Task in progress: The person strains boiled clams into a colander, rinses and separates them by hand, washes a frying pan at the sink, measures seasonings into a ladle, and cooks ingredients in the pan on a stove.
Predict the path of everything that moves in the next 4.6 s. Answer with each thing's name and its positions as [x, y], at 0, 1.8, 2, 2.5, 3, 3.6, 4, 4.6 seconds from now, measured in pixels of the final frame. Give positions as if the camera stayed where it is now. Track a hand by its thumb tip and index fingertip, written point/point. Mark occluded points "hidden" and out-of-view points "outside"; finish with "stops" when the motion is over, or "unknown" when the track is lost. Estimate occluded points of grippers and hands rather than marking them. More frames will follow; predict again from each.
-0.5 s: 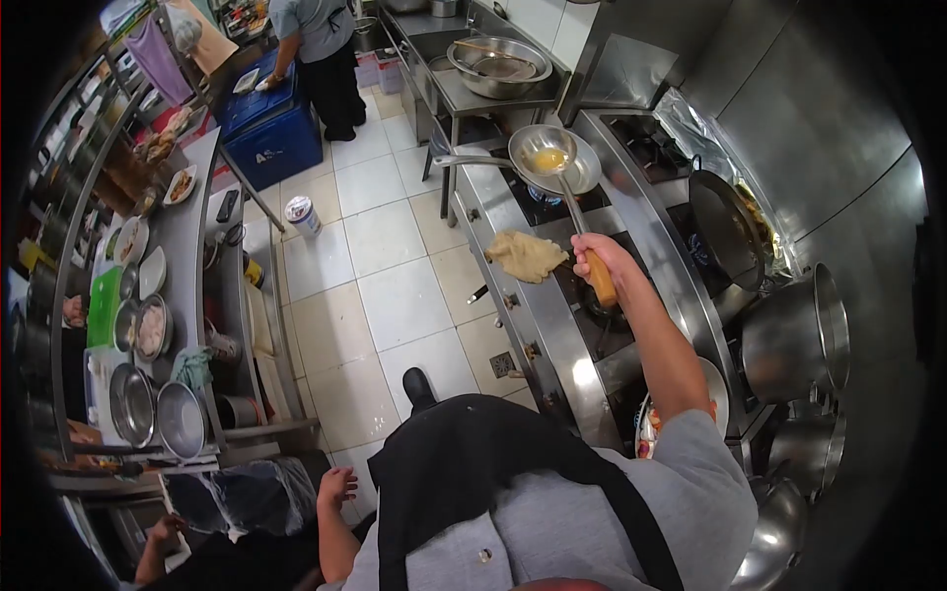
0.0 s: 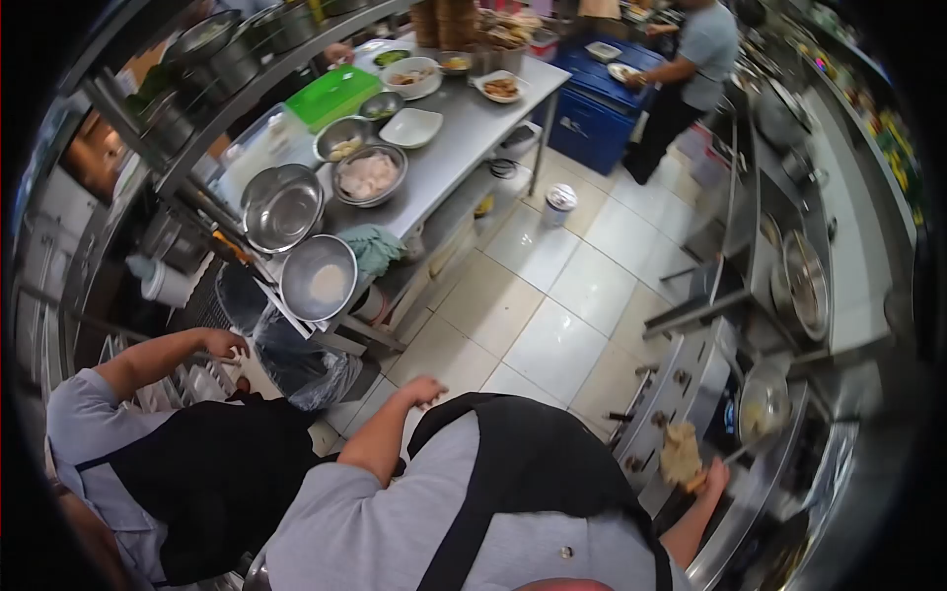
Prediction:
steel ladle with wooden handle: [744, 440] [743, 432] [746, 429] [759, 434] [778, 416] [772, 431] [761, 453] [733, 502]
small steel bowl for chopped greens: [380, 105] [466, 79] [628, 179] [791, 361] [782, 377] [792, 384] [800, 386] [745, 275]
left hand: [446, 392]/[441, 395] [447, 73]/[446, 83] [621, 162]/[621, 165] [789, 347]/[787, 343] [784, 371]/[781, 369] [788, 375]/[787, 369] [791, 384]/[793, 380] [735, 255]/[735, 259]
right hand: [717, 456]/[715, 459] [710, 441]/[714, 450] [716, 439]/[713, 442] [729, 440]/[723, 447] [749, 416]/[745, 419] [732, 435]/[731, 444] [722, 456]/[722, 464] [703, 498]/[702, 498]

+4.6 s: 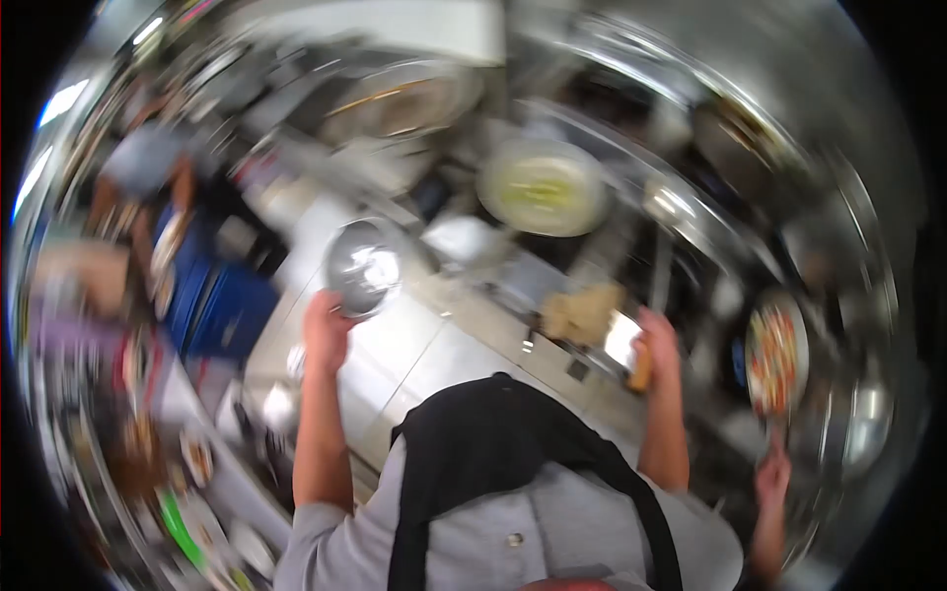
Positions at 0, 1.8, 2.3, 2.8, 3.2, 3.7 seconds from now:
steel ladle with wooden handle: [660, 269] hidden [485, 236] [405, 124] [269, 110] [293, 111]

